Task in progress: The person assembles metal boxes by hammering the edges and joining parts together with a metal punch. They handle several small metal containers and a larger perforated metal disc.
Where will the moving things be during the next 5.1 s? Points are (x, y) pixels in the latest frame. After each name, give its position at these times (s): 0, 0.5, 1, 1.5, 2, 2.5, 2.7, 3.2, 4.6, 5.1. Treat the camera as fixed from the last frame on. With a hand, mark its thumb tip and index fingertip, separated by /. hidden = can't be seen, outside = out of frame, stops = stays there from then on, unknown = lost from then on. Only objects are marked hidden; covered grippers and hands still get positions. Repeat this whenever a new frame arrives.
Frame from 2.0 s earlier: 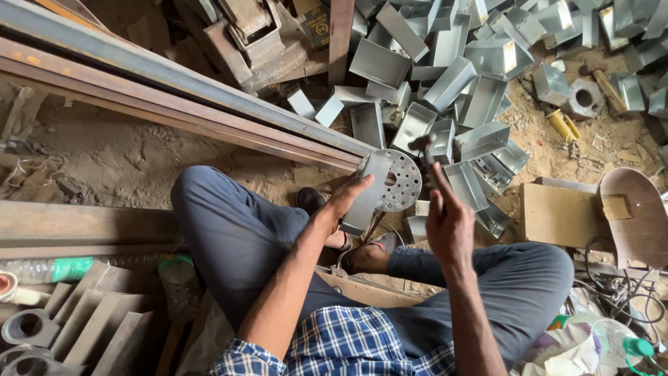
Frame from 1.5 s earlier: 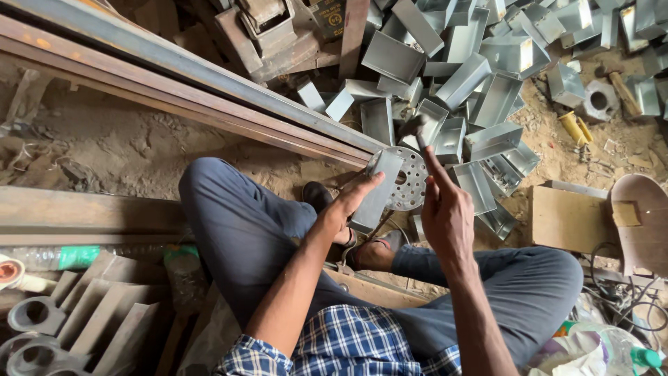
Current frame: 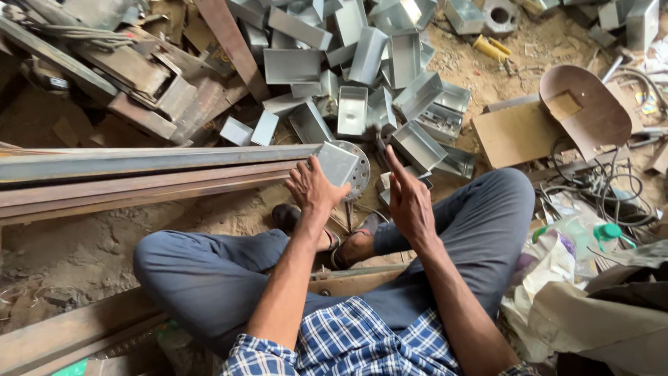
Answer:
rectangular sheet metal box: (333, 167) (332, 167) (333, 166) (315, 152) (316, 151) (312, 152) (316, 148) (323, 153) stops
small metal hammer: (387, 159) (387, 146) (388, 160) (400, 157) (358, 171) (336, 172) (358, 155) (352, 154) (356, 150) (378, 149)
left hand: (346, 190)/(309, 156) (343, 189)/(307, 158) (343, 188)/(305, 156) (339, 174)/(290, 154) (337, 179)/(292, 143) (337, 180)/(292, 143) (336, 179)/(293, 142) (339, 184)/(299, 140) (339, 140)/(301, 143) (338, 142)/(305, 144)
right hand: (391, 180)/(391, 147) (389, 173)/(392, 143) (390, 176)/(392, 146) (402, 184)/(409, 151) (369, 191)/(366, 159) (357, 187)/(349, 153) (366, 187)/(360, 154) (341, 162)/(338, 160) (343, 153)/(345, 156) (380, 162)/(372, 164)

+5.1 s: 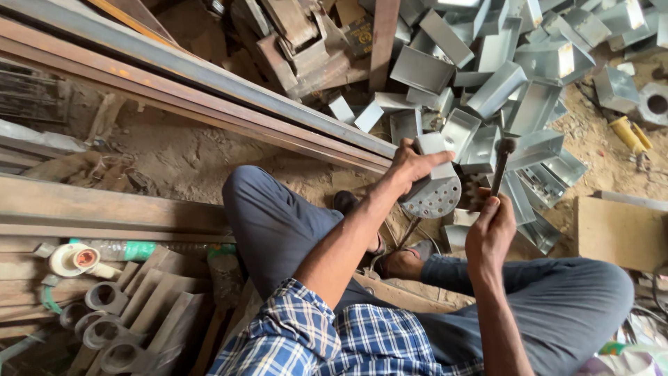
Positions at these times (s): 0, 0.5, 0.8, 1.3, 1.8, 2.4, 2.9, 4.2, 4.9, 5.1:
rectangular sheet metal box: (430, 162) (432, 166) (430, 164) (431, 163) (433, 161) (423, 190) (404, 217) (403, 217) (399, 176) (408, 195)
small metal hammer: (497, 183) (510, 194) (517, 192) (511, 204) (482, 221) (473, 220) (460, 216) (432, 214) (444, 252) (444, 252)
left hand: (451, 158)/(411, 147) (453, 160)/(412, 146) (452, 158)/(415, 144) (451, 157)/(417, 143) (452, 153)/(418, 126) (439, 204)/(417, 148) (409, 202)/(405, 196) (405, 195)/(399, 189) (443, 216)/(434, 183) outside/(564, 358)
right hand: (494, 196)/(481, 194) (503, 222)/(517, 198) (507, 225)/(517, 201) (505, 227)/(522, 201) (482, 236)/(492, 212) (467, 235)/(482, 219) (463, 232)/(466, 223) (439, 219)/(454, 199) (410, 202)/(408, 168) (411, 185)/(412, 159)

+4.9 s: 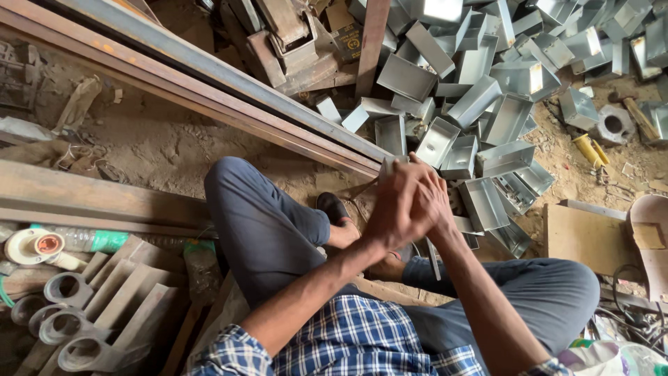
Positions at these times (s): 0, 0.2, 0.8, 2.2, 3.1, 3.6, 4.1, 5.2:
rectangular sheet metal box: (390, 172) (399, 191) (406, 196) stops
left hand: (434, 205)/(426, 174) outside/(548, 318) outside (400, 177)/(425, 146) (375, 218)/(372, 201) (389, 231)/(389, 223) (380, 237)/(375, 228) (348, 201)/(343, 210)
right hand: (401, 197)/(399, 164) (402, 179)/(403, 155) (432, 182)/(442, 147) outside (322, 252)/(319, 211) (329, 200)/(331, 177) (320, 240)/(339, 216) (311, 252)/(313, 245)

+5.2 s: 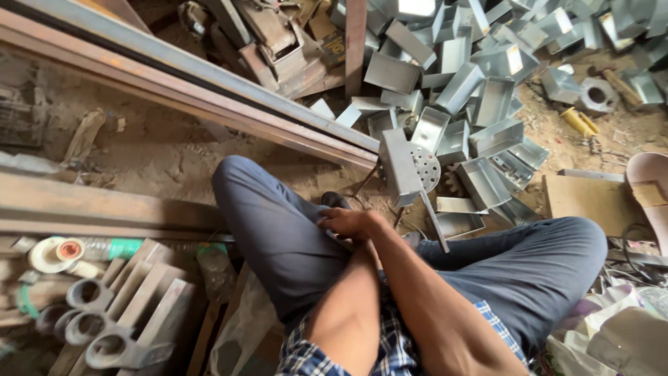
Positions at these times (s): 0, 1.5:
rectangular sheet metal box: (400, 166) (401, 140)
small metal hammer: (431, 214) (436, 191)
left hand: (349, 176)/(346, 187) (399, 145)/(387, 143)
right hand: (320, 220)/(321, 217) (424, 183)/(428, 156)

